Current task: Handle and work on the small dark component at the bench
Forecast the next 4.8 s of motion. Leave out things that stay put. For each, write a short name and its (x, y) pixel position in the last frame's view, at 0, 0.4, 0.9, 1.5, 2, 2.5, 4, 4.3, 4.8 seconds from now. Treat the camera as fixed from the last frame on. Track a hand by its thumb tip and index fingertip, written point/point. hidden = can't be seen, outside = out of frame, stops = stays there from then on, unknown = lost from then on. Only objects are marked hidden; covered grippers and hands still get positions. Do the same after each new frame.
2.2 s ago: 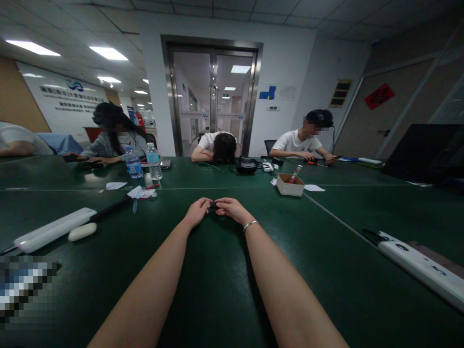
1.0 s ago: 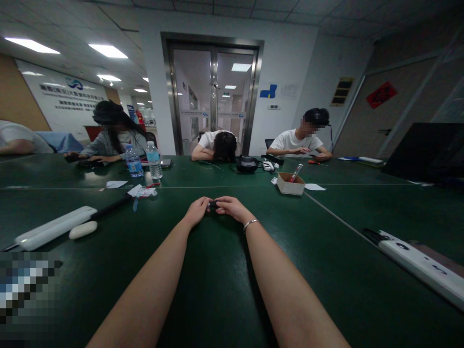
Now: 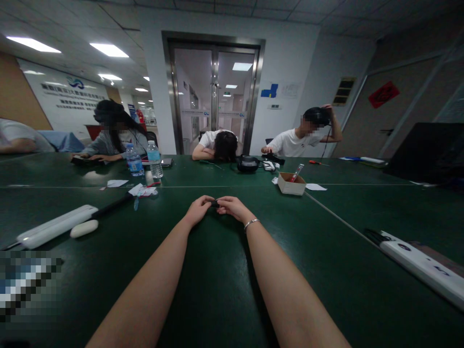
right hand: (217, 202)/(216, 202) (215, 204)/(216, 194) (214, 207)/(216, 194) (215, 198)/(214, 202) (212, 203)/(213, 196) (215, 199)/(215, 199) (216, 211)/(213, 203) stops

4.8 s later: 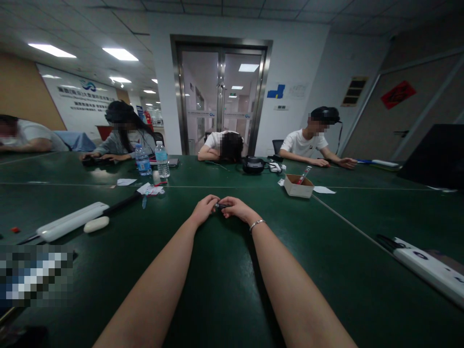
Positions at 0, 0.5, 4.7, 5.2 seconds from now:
small dark plastic component: (219, 206) (219, 205) (212, 205) (210, 204)
left hand: (216, 201)/(219, 201) (217, 202)/(219, 200) (220, 204)/(217, 206) (211, 195)/(210, 199)
right hand: (221, 212)/(219, 205) (222, 213)/(220, 204) (319, 209)/(306, 185) (208, 202)/(210, 206)

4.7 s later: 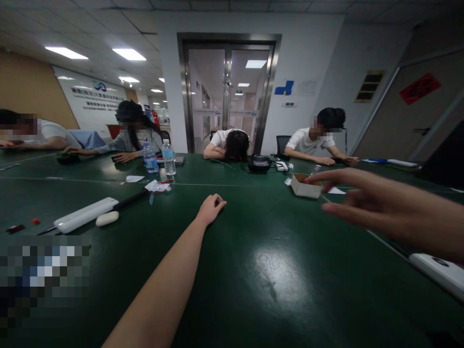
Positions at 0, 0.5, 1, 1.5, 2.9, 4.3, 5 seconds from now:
left hand: (226, 202)/(222, 204) (216, 193)/(216, 197) (218, 196)/(217, 192) (219, 199)/(218, 196) (215, 192)/(213, 204) (214, 195)/(217, 193) (215, 194)/(217, 194)
right hand: (330, 209)/(317, 184) (214, 200)/(215, 204) (222, 201)/(221, 194) (227, 198)/(227, 193) (223, 201)/(224, 196) (224, 195)/(225, 199) (223, 196)/(225, 199)

